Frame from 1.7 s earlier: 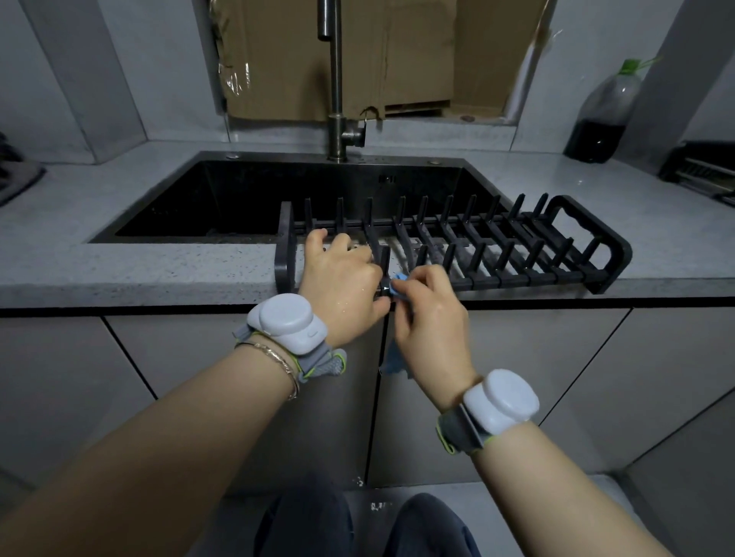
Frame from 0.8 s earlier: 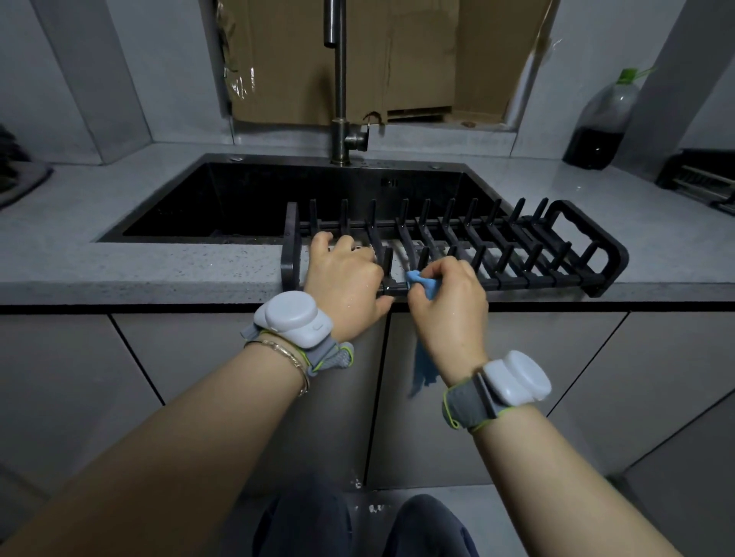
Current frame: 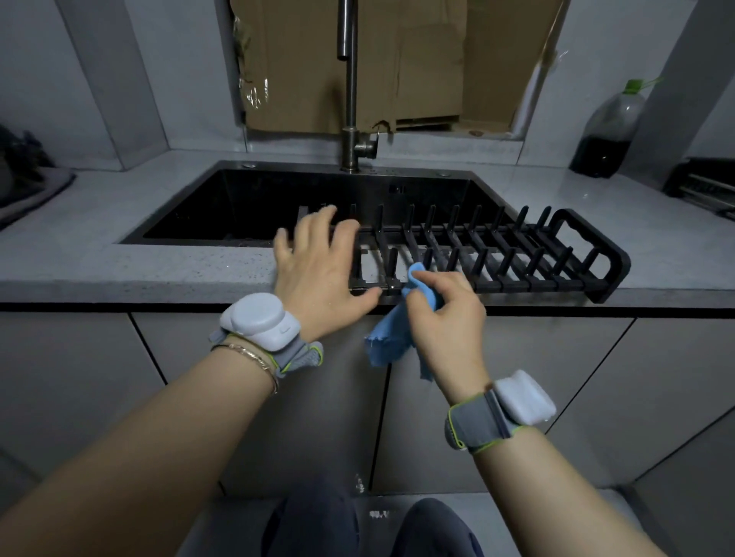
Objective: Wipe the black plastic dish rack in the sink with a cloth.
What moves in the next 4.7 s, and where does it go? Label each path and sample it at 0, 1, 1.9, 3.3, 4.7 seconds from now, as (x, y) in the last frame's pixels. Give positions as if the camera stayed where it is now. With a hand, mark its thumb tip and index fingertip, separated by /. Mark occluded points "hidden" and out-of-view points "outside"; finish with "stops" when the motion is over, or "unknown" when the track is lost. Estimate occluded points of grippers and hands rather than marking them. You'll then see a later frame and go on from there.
blue cleaning cloth: (397, 327) (392, 347) (387, 279) (365, 335) (377, 334)
left hand: (379, 288)/(349, 229) (368, 289)/(341, 274) (366, 288)/(343, 273) stops
right hand: (413, 289)/(408, 270) (400, 277)/(395, 275) (382, 299)/(369, 288) (382, 294)/(366, 283) (384, 301)/(370, 287)

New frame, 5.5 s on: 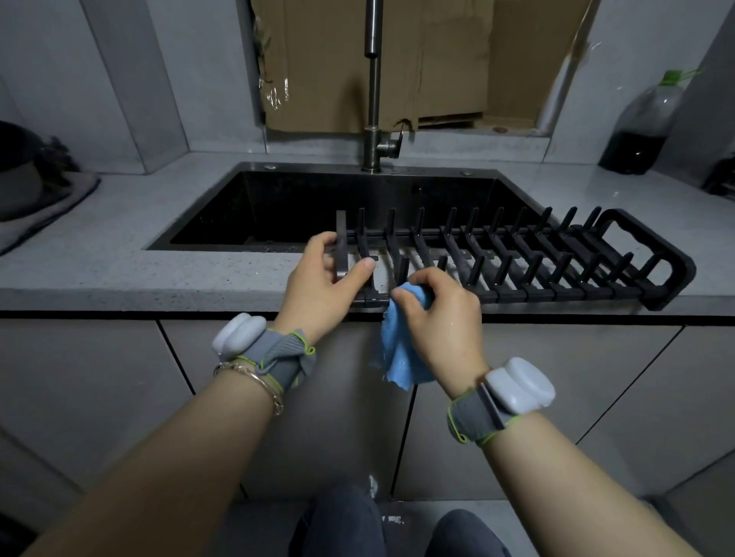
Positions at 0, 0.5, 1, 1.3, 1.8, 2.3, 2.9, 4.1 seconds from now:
blue cleaning cloth: (400, 339) (402, 341) (418, 304) (402, 307) (401, 315) (408, 324) (408, 271) (451, 235)
black plastic dish rack: (505, 258) (508, 258) (524, 257) (532, 256) stops
left hand: (374, 260)/(342, 230) (382, 256)/(345, 240) (376, 286)/(373, 266) (383, 283)/(382, 270) (387, 284)/(389, 268) stops
right hand: (398, 285)/(402, 283) (406, 281)/(406, 279) (431, 294)/(425, 262) (419, 311)/(396, 289) (415, 300)/(399, 296) (396, 262)/(388, 239) (423, 212)/(427, 198) (487, 186)/(479, 178)

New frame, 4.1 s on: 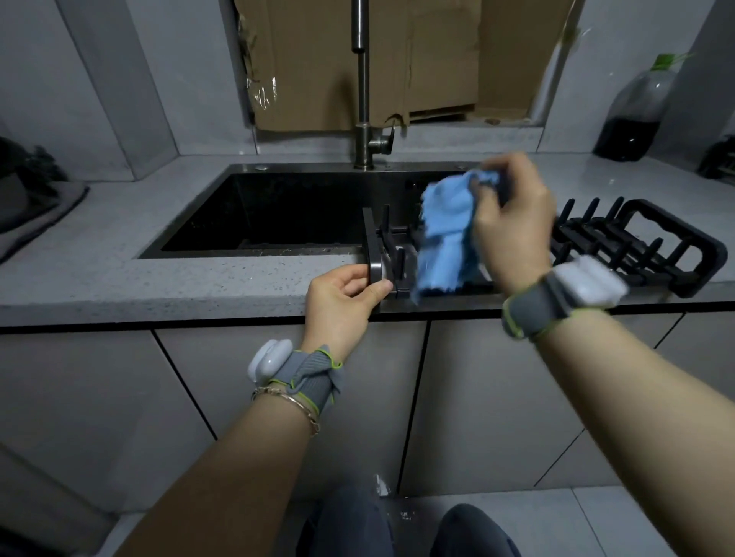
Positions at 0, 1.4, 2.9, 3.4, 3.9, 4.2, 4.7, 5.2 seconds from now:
blue cleaning cloth: (447, 233) (500, 264) (538, 252) (560, 277) (602, 224) (598, 254) (634, 244) (636, 257)
black plastic dish rack: (533, 249) (534, 250) (533, 255) (535, 257) (532, 260) (529, 261) (531, 260) (525, 264)
left hand: (385, 284)/(385, 273) (387, 277)/(356, 238) (423, 287)/(394, 273) (499, 289)/(502, 206) (516, 289)/(504, 274) (521, 289)/(505, 273) (517, 286)/(502, 276) (489, 324)/(509, 271)
right hand: (481, 181)/(473, 174) (486, 261)/(488, 232) (570, 212)/(565, 211) (547, 261)/(553, 239) (653, 175)/(640, 180) (585, 248)/(586, 229) (649, 191)/(649, 199) (621, 265)/(626, 239)

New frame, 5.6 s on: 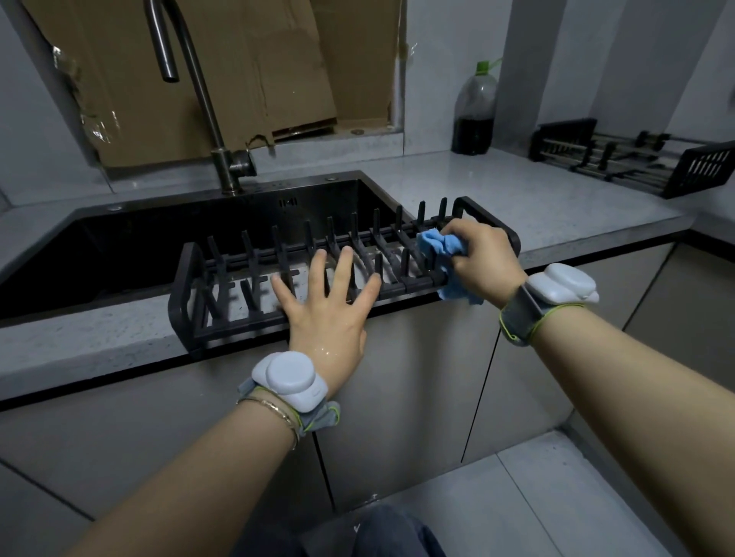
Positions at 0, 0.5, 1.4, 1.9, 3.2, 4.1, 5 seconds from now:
blue cleaning cloth: (444, 255) (418, 255) (474, 246) (454, 224) (542, 209) (473, 245) (502, 253)
black plastic dish rack: (351, 269) (351, 267) (346, 269) (347, 267) (340, 269) (335, 267) (334, 268)
left hand: (339, 341)/(357, 285) (342, 333)/(347, 301) (369, 321)/(348, 312) (378, 291)/(353, 284) (372, 294)/(351, 290) stops
right hand: (454, 253)/(438, 239) (416, 253)/(420, 237) (476, 258)/(453, 217) (468, 207)/(455, 200) (550, 167)/(554, 175) (473, 251)/(468, 234) (500, 241)/(498, 245)

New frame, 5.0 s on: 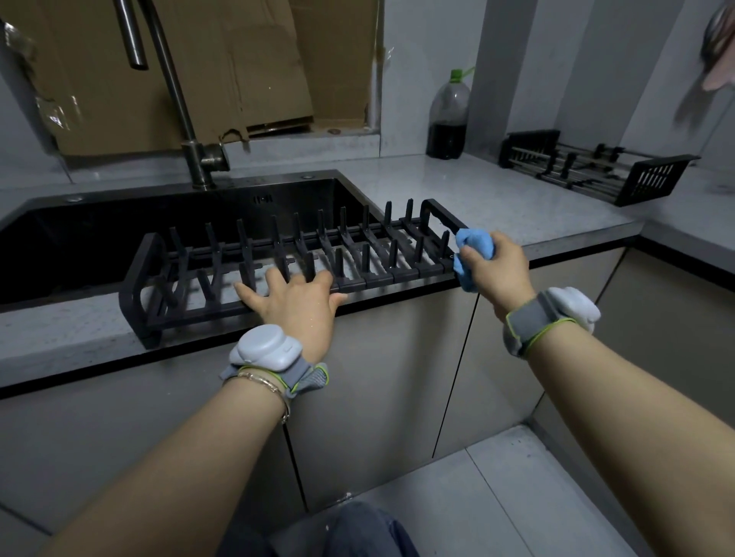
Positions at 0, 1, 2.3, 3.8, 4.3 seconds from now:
blue cleaning cloth: (471, 253) (457, 223) (408, 240) (403, 219) (347, 243)
right hand: (469, 241)/(467, 245) (448, 217)/(456, 219) (410, 250)/(413, 240) (397, 220)/(405, 212) (368, 245)/(363, 222)

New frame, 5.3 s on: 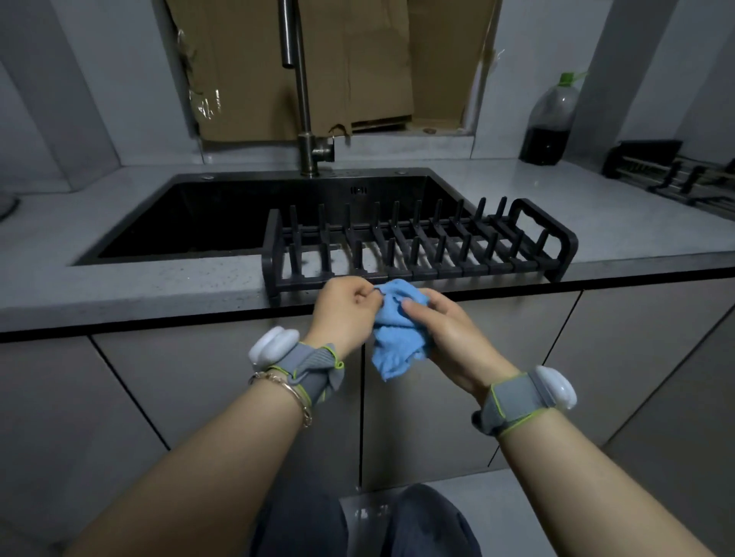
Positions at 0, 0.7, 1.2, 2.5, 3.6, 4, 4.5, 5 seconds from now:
blue cleaning cloth: (397, 328) (372, 337) (347, 338) (386, 335) (370, 348) (373, 347) (373, 349) (361, 348)
left hand: (372, 291)/(370, 307) (327, 310)/(331, 319) (331, 267)/(339, 288) (324, 267)/(332, 286) (330, 268)/(337, 288) stops
right hand: (397, 307)/(392, 304) (385, 288)/(380, 290) (356, 277)/(349, 290) (414, 279)/(411, 274) (369, 283)/(362, 276) (374, 281)/(366, 274) (367, 272)/(365, 269) (362, 306)/(367, 284)

